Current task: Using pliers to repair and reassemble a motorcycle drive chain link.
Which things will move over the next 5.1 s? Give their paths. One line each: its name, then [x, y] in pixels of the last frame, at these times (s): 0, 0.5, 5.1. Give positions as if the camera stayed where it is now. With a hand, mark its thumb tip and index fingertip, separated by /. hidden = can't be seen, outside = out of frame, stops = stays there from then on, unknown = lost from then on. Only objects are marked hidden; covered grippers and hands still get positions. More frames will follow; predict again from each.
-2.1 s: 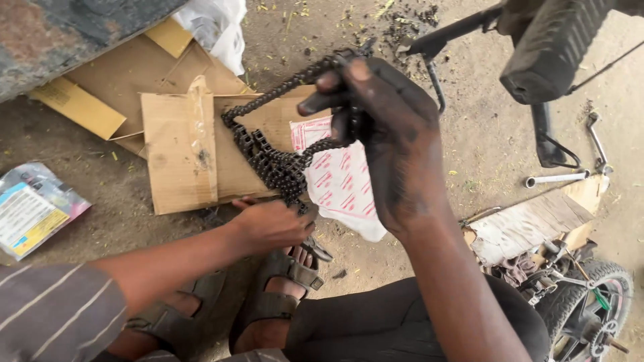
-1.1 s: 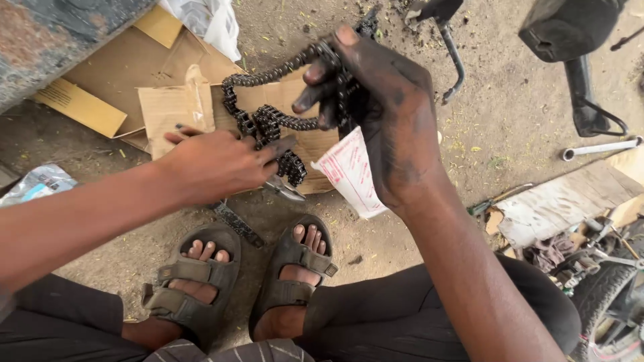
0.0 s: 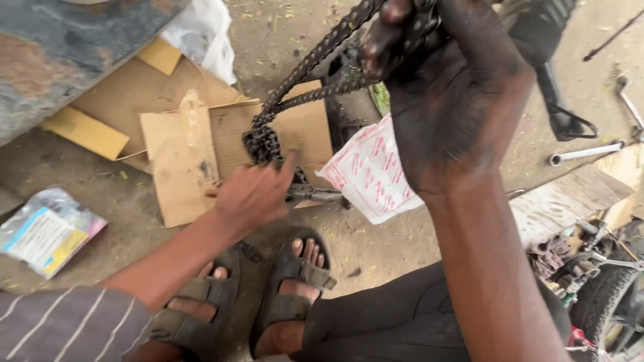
black motorcycle drive chain: [274, 109] [288, 97] [282, 100]
red-handled pliers: [294, 192] [269, 187] hidden
left hand: [282, 190]/[284, 157] [243, 185]/[261, 168] unknown
right hand: [463, 7]/[427, 15] [509, 30]/[468, 46] [495, 155]/[440, 157]

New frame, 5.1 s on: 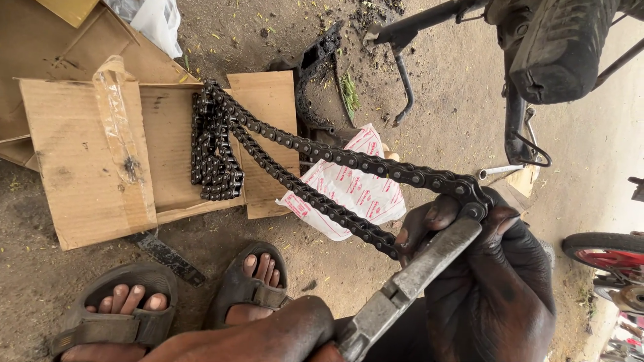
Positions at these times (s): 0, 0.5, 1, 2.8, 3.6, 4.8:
black motorcycle drive chain: [252, 126] [251, 129] [267, 142] [279, 154] [272, 150] [261, 154]
red-handled pliers: hidden [388, 312] [355, 303] [321, 317] [333, 322] hidden
right hand: [510, 216]/[446, 212] [508, 221]/[457, 207] [492, 228]/[447, 223] [463, 228]/[420, 216] [453, 227]/[411, 221] [444, 233]/[417, 223]

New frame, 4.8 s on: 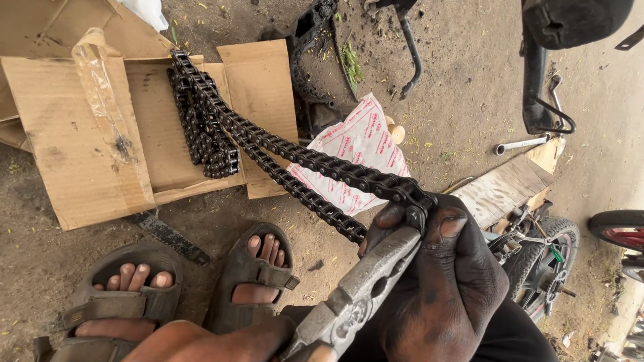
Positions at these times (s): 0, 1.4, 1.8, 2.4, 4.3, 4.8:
black motorcycle drive chain: [247, 131] [227, 144] [228, 145] [220, 144] [220, 152] [218, 165]
red-handled pliers: hidden hidden [331, 296] [349, 312] hidden [292, 293]
right hand: [452, 218]/[421, 207] [448, 191]/[396, 199] [449, 195]/[406, 193] [439, 194]/[391, 201] [406, 203]/[373, 205] [411, 190]/[370, 194]

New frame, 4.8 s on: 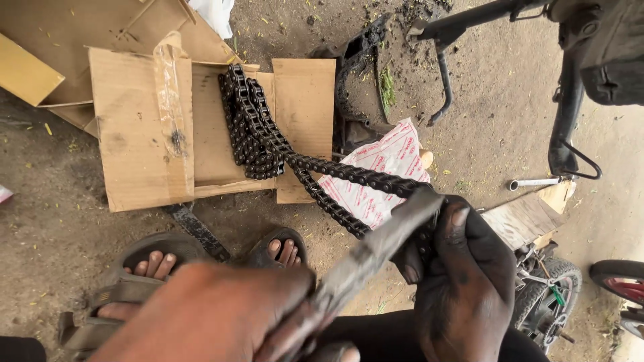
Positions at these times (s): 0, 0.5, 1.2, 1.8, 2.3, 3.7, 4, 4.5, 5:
black motorcycle drive chain: [287, 156] [223, 107] [223, 94] [227, 83] [224, 82] [223, 98] [225, 99] [225, 108] [221, 118]
red-handled pliers: [340, 284] [478, 141] [484, 171] [471, 124] [472, 123] [464, 178] [455, 192] [430, 154] [443, 127]
left hand: [319, 335]/[278, 335] [366, 227]/[381, 212] [386, 209]/[394, 196] [378, 200]/[373, 191] [379, 206]/[362, 194] [393, 205]/[405, 163] [402, 210]/[418, 160] [373, 191]/[374, 170] [389, 216]/[373, 182]
right hand: [464, 210]/[421, 207] [447, 203]/[395, 200] [443, 201]/[387, 208] [441, 199]/[382, 207] [444, 197]/[387, 212] [439, 192]/[390, 193] [436, 198]/[397, 194] [435, 198]/[395, 191] [428, 193]/[392, 196]

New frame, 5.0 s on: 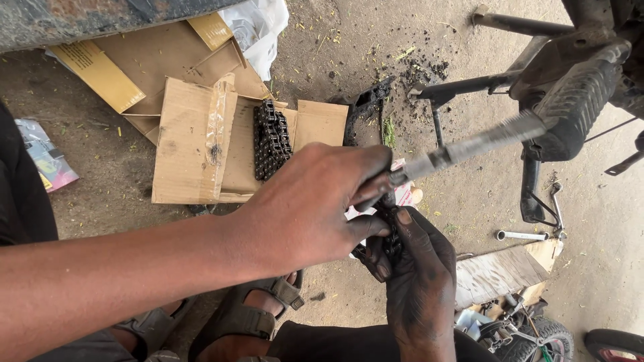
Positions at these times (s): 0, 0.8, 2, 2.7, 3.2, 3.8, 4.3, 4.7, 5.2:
black motorcycle drive chain: [273, 146] [272, 151] [269, 133] stops
red-handled pliers: [418, 168] [438, 200] [421, 183] [424, 195] [425, 194] [415, 172] [416, 181] [409, 192] [404, 185]
left hand: [378, 225]/[370, 200] [384, 234]/[391, 198] [347, 201]/[388, 179] [343, 203]/[397, 174] [355, 202]/[396, 183] [350, 202]/[364, 185] [360, 200]/[367, 191] [355, 196]/[373, 189] [349, 194]/[361, 187]
right hand: [408, 215]/[383, 218] [414, 220]/[384, 221] [388, 208]/[360, 210] [391, 207]/[365, 213] [392, 207]/[364, 211] [394, 205]/[359, 209] [393, 206]/[360, 209] [389, 203]/[359, 206] [382, 207]/[365, 207]

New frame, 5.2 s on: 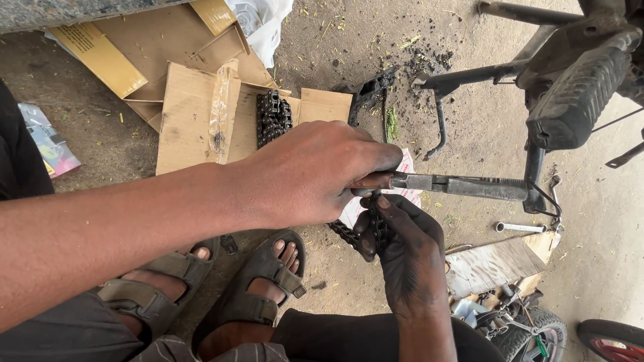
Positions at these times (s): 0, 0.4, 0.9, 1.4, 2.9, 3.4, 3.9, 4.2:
black motorcycle drive chain: [274, 121] [272, 122] [273, 122] [277, 123] [305, 149] stops
red-handled pliers: [413, 181] [413, 188] [410, 182] [409, 184] [239, 131] stops
left hand: [353, 189]/[367, 182] [360, 191]/[382, 180] [352, 189]/[373, 176] [357, 191]/[367, 185] [387, 195]/[384, 183] [382, 196]/[383, 186] [387, 201]/[387, 196] [386, 201]/[388, 200]
right hand: [387, 202]/[369, 201] [385, 202]/[368, 201] [388, 198]/[370, 197] [390, 197]/[369, 194] [425, 184]/[412, 179] [421, 191]/[405, 186] [419, 191]/[390, 183] [414, 192]/[392, 185]

